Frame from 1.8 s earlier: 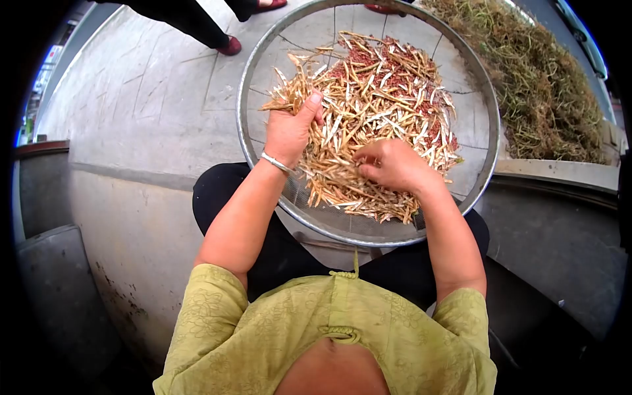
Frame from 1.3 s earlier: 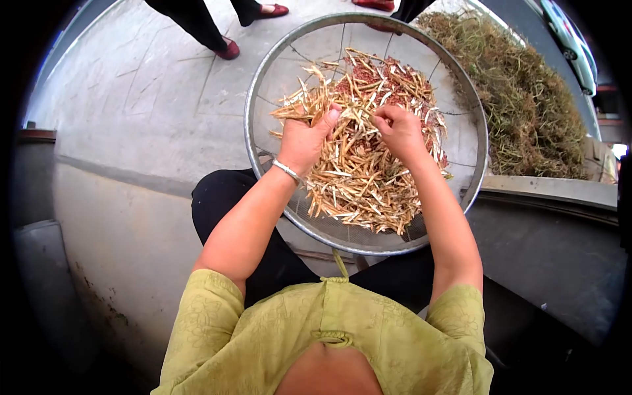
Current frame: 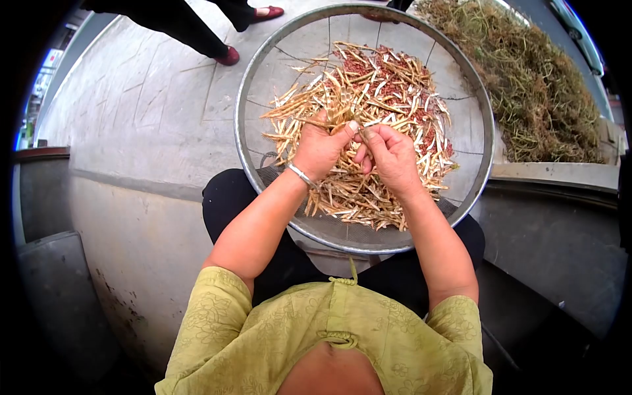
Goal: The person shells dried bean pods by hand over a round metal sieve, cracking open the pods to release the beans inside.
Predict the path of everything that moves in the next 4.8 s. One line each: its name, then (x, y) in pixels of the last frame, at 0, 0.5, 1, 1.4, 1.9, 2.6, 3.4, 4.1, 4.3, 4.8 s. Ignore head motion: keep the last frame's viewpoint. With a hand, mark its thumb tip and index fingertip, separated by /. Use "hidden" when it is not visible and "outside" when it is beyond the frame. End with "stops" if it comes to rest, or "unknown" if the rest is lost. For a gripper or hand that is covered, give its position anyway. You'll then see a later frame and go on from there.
bunch of dried bean pod husks: (336, 112) (341, 120) (299, 102) (299, 103) (330, 114) (327, 110) (305, 99) (339, 117) stops
left hand: (356, 123)/(357, 121) (359, 130)/(355, 125) (331, 108)/(329, 106) (331, 109)/(329, 108) (360, 124)/(357, 118) (353, 123)/(352, 119) (327, 101)/(329, 108) (362, 123)/(363, 119) (366, 127)/(363, 126) (360, 129)/(357, 132)
right hand: (367, 132)/(359, 140) (363, 145)/(360, 143) (400, 132)/(397, 116) (387, 111)/(392, 107) (359, 142)/(368, 146) (364, 146)/(360, 142) (392, 109)/(391, 107) (373, 129)/(371, 135) (372, 136)/(369, 139) (371, 134)/(370, 135)

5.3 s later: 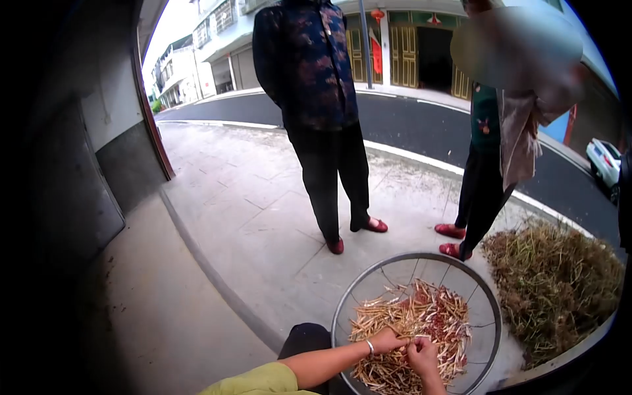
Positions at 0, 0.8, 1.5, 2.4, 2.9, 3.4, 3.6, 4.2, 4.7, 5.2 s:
left hand: (410, 341)/(406, 339) (409, 334)/(407, 343) (411, 333)/(409, 331) (407, 334)/(409, 330) (408, 331)/(410, 333) (409, 330)/(408, 335) (410, 329)/(408, 332) (411, 327)/(412, 321) (412, 327)/(413, 325) (412, 330)/(412, 328)
right hand: (411, 343)/(409, 346) (408, 338)/(410, 344) (417, 333)/(417, 331) (420, 334)/(421, 330) (415, 334)/(416, 332) (432, 330)/(431, 327) (447, 316)/(448, 312) (432, 321)/(431, 322) (412, 334)/(407, 336) (414, 335)/(412, 337)

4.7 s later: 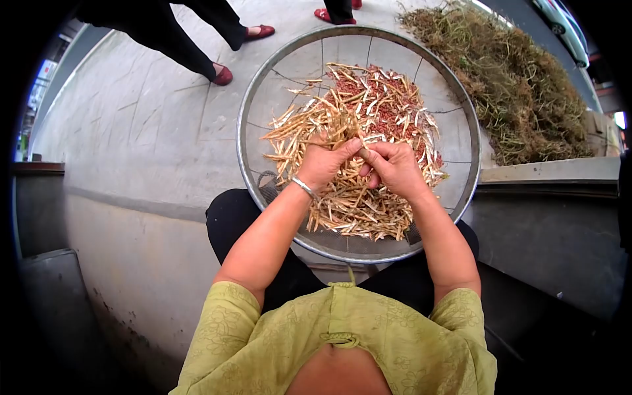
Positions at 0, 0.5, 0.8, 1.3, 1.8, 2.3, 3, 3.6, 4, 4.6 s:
bunch of dried bean pod husks: (338, 130) (338, 136) (335, 138) (353, 143) (368, 148) (378, 158) (402, 165) (473, 267) (446, 268) hidden
left hand: (357, 141)/(356, 137) (360, 146)/(358, 142) (356, 142)/(355, 137) (365, 156)/(359, 140) (377, 166)/(352, 119) (354, 140)/(362, 126) (393, 198)/(381, 142) (380, 174)/(381, 152) (376, 170)/(378, 153) (315, 132)/(321, 114)
right hand: (362, 151)/(356, 155) (366, 152)/(364, 155) (359, 161)/(362, 149) (338, 159)/(353, 130) (371, 133)/(361, 142) (391, 131)/(380, 134) (422, 147)/(410, 146) (484, 259)/(476, 258) (483, 258)/(485, 263) (400, 190)/(393, 177)

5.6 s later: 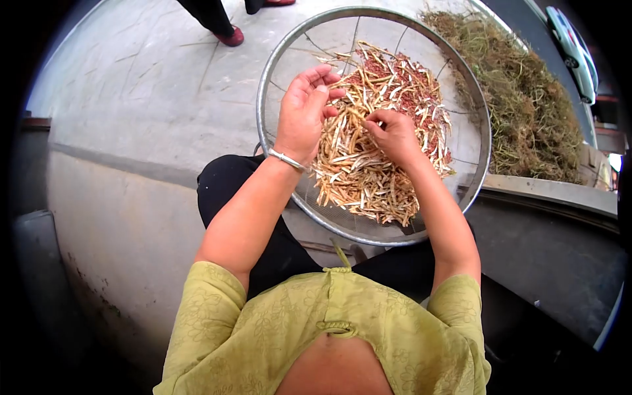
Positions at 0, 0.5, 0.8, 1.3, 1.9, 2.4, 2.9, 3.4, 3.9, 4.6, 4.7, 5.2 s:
small bunch of split bean pods: hidden (359, 120) (324, 78) (360, 122) (320, 87) (341, 105) (375, 124) (344, 100) (388, 143) (387, 133) (384, 134) (382, 130)
long pale dried bean pods: hidden hidden hidden hidden hidden (422, 128) (413, 135) (424, 133) (414, 134) (423, 133) (421, 132) (400, 132)
left hand: (325, 85)/(331, 71) (367, 108)/(374, 123) (327, 79)/(342, 93) (379, 127)/(380, 126) (342, 89)/(350, 104) (363, 115)/(364, 113) (394, 135)/(384, 127) (353, 95)/(358, 113) (402, 144)/(398, 160) (405, 137)/(397, 144) (401, 145)/(394, 145) (398, 139)/(395, 150)
right hand: (364, 125)/(369, 124) (373, 136)/(365, 137) (370, 138)/(360, 131) (381, 140)/(380, 146) (363, 186)/(362, 152) (410, 130)/(410, 131) (397, 130)/(392, 133) (430, 123)/(418, 123) (422, 124)/(412, 128) (421, 125)/(412, 128) (419, 125)/(410, 126) (407, 130)/(401, 132)

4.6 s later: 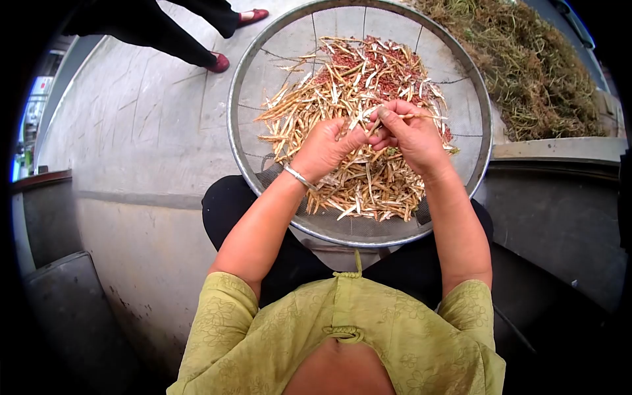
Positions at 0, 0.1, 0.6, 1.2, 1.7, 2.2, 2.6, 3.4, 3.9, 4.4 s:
small bunch of split bean pods: (348, 128) (347, 129) (340, 127) (344, 132) (342, 132) (340, 129) (340, 127) (325, 112) (332, 118) (284, 117)
long pale dried bean pods: (389, 117) (389, 117) (361, 124) (369, 133) (369, 137) (374, 130) (369, 133) hidden hidden hidden
left hand: (366, 127)/(365, 136) (367, 137)/(364, 138) (359, 132)/(362, 145) (353, 137)/(354, 140) (352, 137)/(345, 138) (354, 130)/(349, 133) (348, 130)/(339, 131) (338, 117)/(336, 123) (342, 112)/(353, 131) (280, 88)/(291, 112)
right hand: (383, 109)/(375, 115) (382, 110)/(374, 113) (365, 120)/(361, 123) (362, 126)/(359, 129) (361, 125)/(358, 126) (360, 125)/(362, 127) (356, 129)/(360, 132) (381, 111)/(383, 111) (356, 137)/(353, 130) (380, 196)/(368, 174)

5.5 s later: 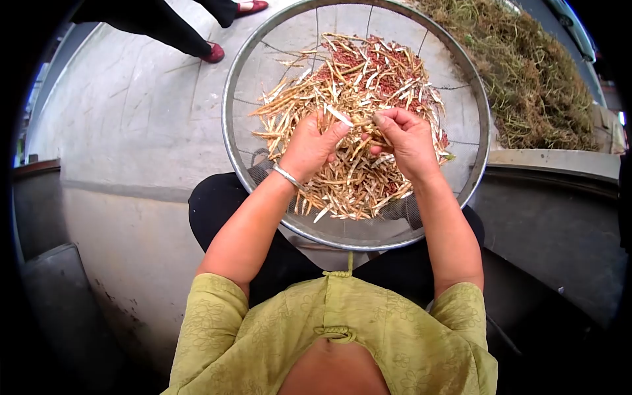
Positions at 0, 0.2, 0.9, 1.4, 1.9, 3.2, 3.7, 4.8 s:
small bunch of split bean pods: (332, 116) (342, 128) (348, 136) (345, 133) (349, 131) (299, 105) (351, 142) (306, 108)
left hand: (349, 122)/(349, 123) (350, 127)/(345, 122) (357, 131)/(354, 134) (353, 122)/(354, 123) (349, 122)/(348, 131) (317, 104)/(326, 113) (365, 152)/(366, 148) (319, 111)/(328, 118)
right hand: (379, 114)/(374, 118) (372, 119)/(370, 124) (366, 123)/(363, 128) (369, 119)/(360, 119) (369, 126)/(367, 131) (375, 134)/(375, 138) (362, 129)/(360, 130) (371, 126)/(368, 122)

